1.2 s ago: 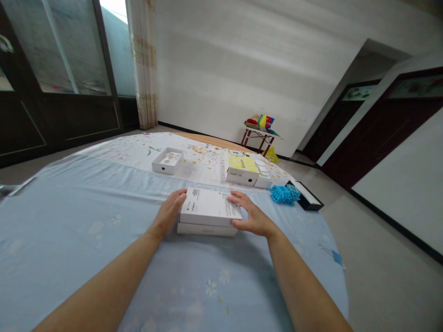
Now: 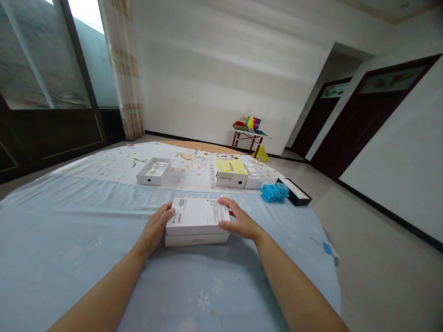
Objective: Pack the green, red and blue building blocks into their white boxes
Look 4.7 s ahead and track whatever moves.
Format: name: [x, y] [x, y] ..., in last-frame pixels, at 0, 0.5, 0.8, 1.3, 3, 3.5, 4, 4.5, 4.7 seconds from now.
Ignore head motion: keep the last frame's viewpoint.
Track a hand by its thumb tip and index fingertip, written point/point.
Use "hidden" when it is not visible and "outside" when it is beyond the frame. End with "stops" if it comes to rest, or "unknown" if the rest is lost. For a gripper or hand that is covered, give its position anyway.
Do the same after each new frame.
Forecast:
white box lid with printed text: [198, 215] [198, 214] [197, 214] [199, 214] [197, 211] [201, 187] [203, 172] [207, 170] [211, 170]
white box base holding red blocks: [197, 239] [197, 239] [197, 239] [197, 239] [194, 234] [198, 204] [201, 185] [203, 183] [207, 183]
left hand: [174, 208]/[178, 203] [165, 204]/[175, 199] [171, 207]/[180, 201] [172, 204]/[181, 204] [159, 203]/[172, 202] [156, 205]/[163, 201] [159, 206]/[170, 203] [162, 206]/[174, 204] [162, 206]/[174, 205]
right hand: [220, 226]/[219, 202] [230, 228]/[231, 193] [248, 200]/[249, 191] [247, 210]/[247, 200] [224, 238]/[233, 194] unknown

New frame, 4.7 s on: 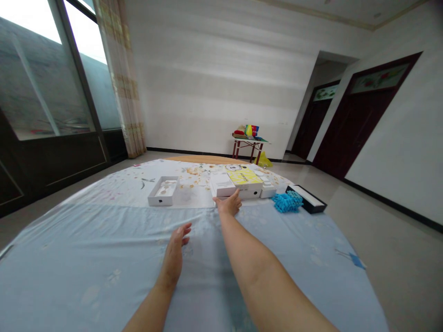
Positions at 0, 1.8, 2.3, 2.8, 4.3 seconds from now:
pile of blue building blocks: [287, 202] hidden [259, 220] [247, 228] [250, 228]

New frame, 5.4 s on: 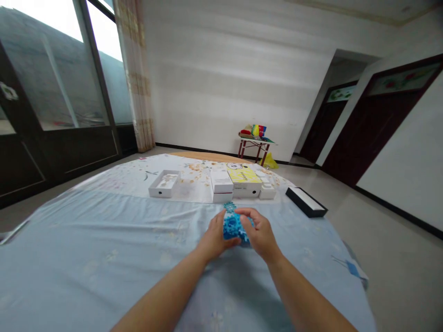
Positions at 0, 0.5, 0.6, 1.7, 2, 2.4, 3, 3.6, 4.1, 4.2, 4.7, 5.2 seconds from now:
open white box base: [165, 184] [165, 184] [164, 183] [170, 239] [171, 242] [173, 255] [175, 259] [182, 256] [180, 258] [179, 258] [178, 258] [191, 258]
white molded insert tray: [167, 181] [167, 181] [168, 180] [171, 236] [173, 237] [173, 248] [180, 221] [183, 208] [185, 214] stops
small stack of blue square blocks: hidden hidden hidden hidden hidden hidden hidden hidden hidden hidden [218, 225] [243, 212]
left hand: [237, 240]/[227, 211] [177, 196]/[173, 186] [174, 197]/[172, 186] [166, 209]/[167, 207] [153, 209]/[153, 224] [157, 216]/[160, 224] [148, 267]/[166, 222] [157, 268]/[167, 220] [152, 274]/[167, 225] [151, 273]/[166, 226] [153, 267]/[166, 226] [172, 251]/[177, 222]
right hand: [244, 217]/[238, 213] [200, 283]/[191, 281] [197, 289]/[188, 286] [193, 292]/[183, 265] [197, 283]/[191, 260] [191, 256]/[188, 244] [187, 237]/[187, 228] [193, 212]/[196, 200] [227, 222]/[226, 215] [219, 231]/[218, 221] [218, 236]/[216, 217] [243, 222]/[242, 205]

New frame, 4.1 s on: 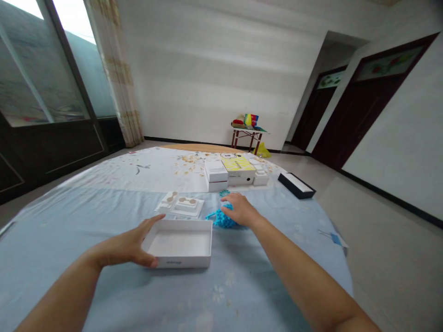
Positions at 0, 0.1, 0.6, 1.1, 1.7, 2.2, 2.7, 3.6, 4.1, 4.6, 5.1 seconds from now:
open white box base: [179, 244] [178, 245] [178, 244] [189, 243] stops
small stack of blue square blocks: hidden hidden [215, 211] [239, 198] [220, 211] [240, 200] [240, 196] [236, 193] [238, 193] [239, 229] [240, 242]
left hand: [152, 261]/[163, 216] [151, 260]/[163, 217] [153, 254]/[162, 217] [171, 239]/[174, 212] [147, 208]/[148, 209] [153, 210]/[153, 212] stops
right hand: [222, 209]/[221, 202] [215, 217]/[214, 208] [215, 222]/[211, 205] [237, 207]/[236, 192] [225, 218]/[214, 205] [241, 206]/[238, 192] [241, 204]/[239, 190] [230, 201]/[234, 195] [239, 198]/[238, 189] [244, 243]/[235, 224] [246, 257]/[236, 230]

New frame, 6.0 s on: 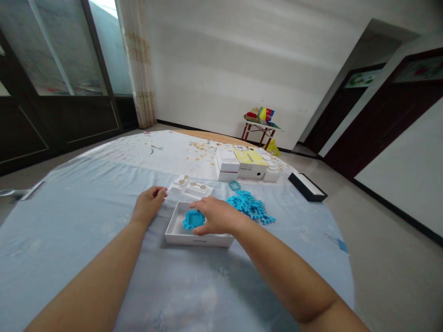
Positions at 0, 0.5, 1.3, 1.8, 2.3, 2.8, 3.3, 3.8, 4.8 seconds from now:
small stack of blue square blocks: [194, 219] [183, 227] [176, 226] stops
handful of blue square blocks: hidden hidden hidden [235, 204] [242, 193] [237, 205] [238, 205] [239, 206] [184, 218]
left hand: [167, 190]/[167, 193] [173, 190]/[174, 189] [189, 200]/[188, 205] [182, 199]/[180, 204] [179, 200]/[181, 205] [180, 200]/[180, 207] [181, 200]/[181, 206] [181, 200]/[180, 206] [181, 197]/[183, 201]
right hand: [193, 234]/[187, 207] [196, 221]/[187, 213] [255, 192]/[250, 186] [229, 206]/[230, 192] [237, 198]/[239, 183] [237, 211]/[235, 199] [238, 209]/[236, 196] [240, 210]/[237, 198] [186, 231]/[180, 214]

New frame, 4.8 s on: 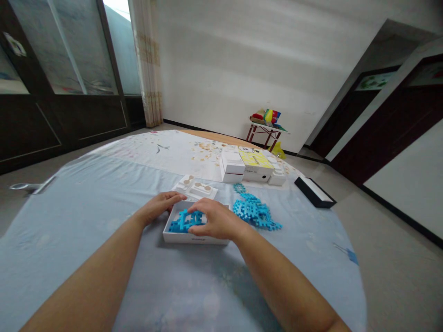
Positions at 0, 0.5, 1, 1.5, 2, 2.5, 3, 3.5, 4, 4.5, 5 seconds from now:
handful of blue square blocks: [190, 219] [184, 222] [183, 224] [182, 223] [182, 223] [179, 224] [183, 222] stops
bunch of blue square blocks: hidden hidden hidden hidden hidden hidden hidden [253, 202] [242, 210] [242, 210] [218, 216]
left hand: [186, 197]/[188, 201] [186, 198]/[188, 202] [188, 199]/[189, 203] [188, 198]/[189, 202] [186, 199]/[188, 203] [188, 200]/[184, 210] [189, 194]/[188, 201] [177, 190]/[176, 196] [177, 190]/[177, 197] stops
right hand: [190, 233]/[185, 215] [181, 233]/[181, 216] [202, 224]/[199, 221] [215, 209]/[213, 206] [191, 213]/[188, 209] [194, 221]/[188, 224] [251, 201]/[248, 192] [252, 211]/[248, 194] [241, 219]/[239, 197] [243, 218]/[239, 199] [219, 231]/[209, 203]

